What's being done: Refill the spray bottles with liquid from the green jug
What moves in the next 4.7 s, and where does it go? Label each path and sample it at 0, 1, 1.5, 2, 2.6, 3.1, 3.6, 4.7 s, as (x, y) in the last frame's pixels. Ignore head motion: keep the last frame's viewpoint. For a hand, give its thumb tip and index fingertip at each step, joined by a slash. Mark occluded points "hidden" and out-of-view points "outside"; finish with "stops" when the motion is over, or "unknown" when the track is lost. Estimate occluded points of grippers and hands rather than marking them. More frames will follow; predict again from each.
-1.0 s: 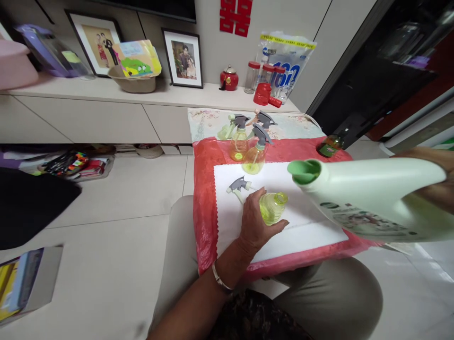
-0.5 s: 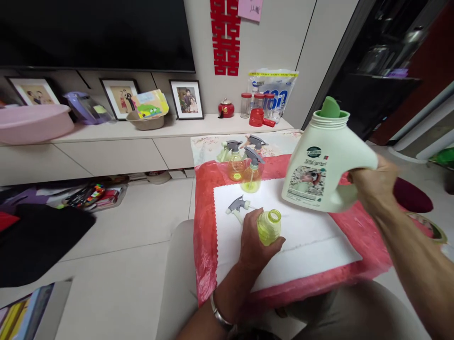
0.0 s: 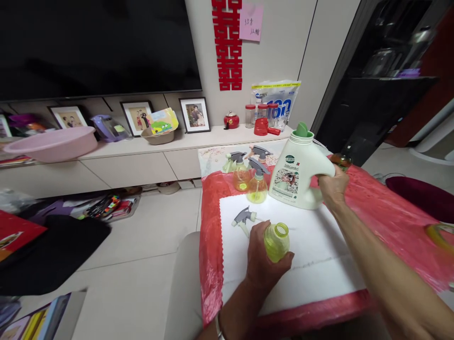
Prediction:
translucent yellow bottle: (277, 242) (279, 248) (280, 248) (279, 249) (278, 261) (278, 261) (278, 261) (276, 251)
grey and green spray head: (244, 217) (244, 217) (255, 213) (304, 193) (316, 180) (330, 149) (283, 193) (283, 215)
left hand: (284, 253)/(269, 223) (285, 250)/(272, 224) (283, 250)/(271, 224) (283, 250)/(269, 222) (255, 225)/(259, 218) (259, 226)/(260, 219) (281, 222)/(282, 208) (290, 243)/(282, 226)
right hand: (315, 169)/(318, 168) (272, 229)/(278, 228) (289, 225)/(288, 229) (317, 230)/(311, 231) (312, 237)/(313, 235) (303, 213)/(306, 214) (286, 228)/(286, 231) (279, 231)/(271, 218)

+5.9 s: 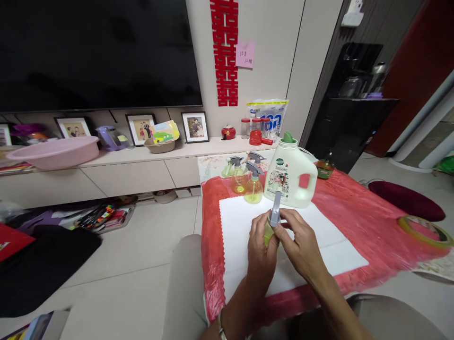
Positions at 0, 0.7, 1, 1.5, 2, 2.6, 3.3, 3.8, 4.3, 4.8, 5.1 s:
grey and green spray head: (275, 210) (274, 209) (278, 211) (278, 217) (268, 216) (272, 210) (273, 211) (274, 210) (277, 211) (277, 213) (279, 214)
left hand: (275, 230)/(272, 212) (272, 231)/(272, 216) (271, 232)/(266, 214) (273, 231)/(265, 210) (275, 231)/(270, 213) (274, 230)/(263, 211) (276, 230)/(264, 209) (276, 231)/(264, 209) (276, 230)/(269, 215) (275, 231)/(266, 212) (276, 233)/(264, 212)

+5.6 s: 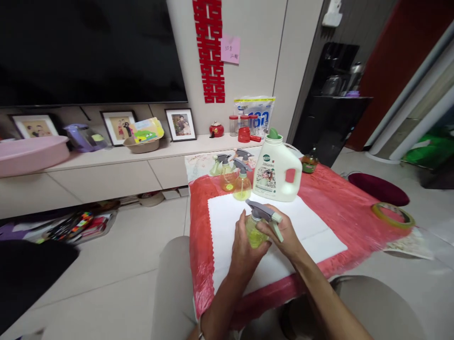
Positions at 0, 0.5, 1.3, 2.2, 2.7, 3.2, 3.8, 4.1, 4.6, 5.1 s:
translucent yellow bottle: (256, 232) (270, 229) (331, 184) (321, 168) stops
grey and green spray head: (264, 213) (286, 208) (352, 160) (326, 153) stops
translucent yellow bottle: (242, 188) (242, 188) (242, 188) (242, 188) (242, 188) (242, 188) (243, 186) (244, 187) (256, 205) (264, 213)
grey and green spray head: (241, 166) (241, 166) (241, 166) (241, 166) (241, 166) (241, 166) (241, 165) (241, 168) (250, 181) (263, 192)
left hand: (267, 240)/(246, 211) (275, 242)/(256, 209) (275, 230)/(278, 217) (270, 244)/(279, 227) (276, 239)/(285, 228) (276, 234)/(282, 219) (246, 189)/(237, 173) (252, 188)/(239, 175) (264, 208)/(253, 194) (273, 214)/(265, 200)
right hand: (256, 226)/(253, 210) (267, 242)/(264, 214) (322, 179)/(337, 175) (311, 166)/(330, 162) (311, 177)/(316, 174) unknown

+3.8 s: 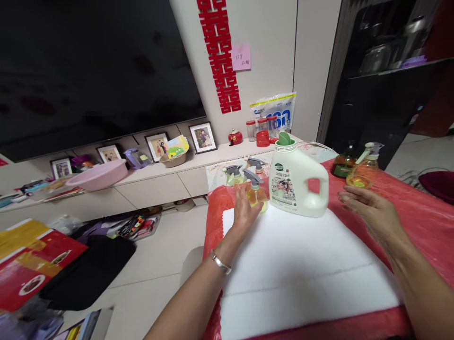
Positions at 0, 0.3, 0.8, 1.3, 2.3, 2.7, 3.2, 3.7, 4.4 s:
translucent yellow bottle: (258, 199) (260, 199) (272, 221) (281, 233) (282, 236) (282, 238) (282, 232) (275, 224) (275, 224)
grey and green spray head: (253, 177) (254, 179) (263, 195) (277, 209) (279, 216) (286, 221) (381, 185) (319, 213) (256, 214)
left hand: (260, 203)/(250, 185) (268, 200)/(254, 186) (282, 227)/(268, 209) (291, 236)/(281, 218) (291, 238)/(280, 218) (292, 239)/(280, 217) (299, 246)/(273, 213) (291, 237)/(297, 236) (242, 222)/(246, 225)
right hand: (343, 200)/(344, 189) (348, 200)/(350, 189) (354, 190)/(357, 186) (282, 228)/(281, 202) (278, 226)/(281, 191) (279, 228)/(278, 194) (341, 189)/(341, 169) (301, 228)/(291, 200) (331, 191)/(335, 180)

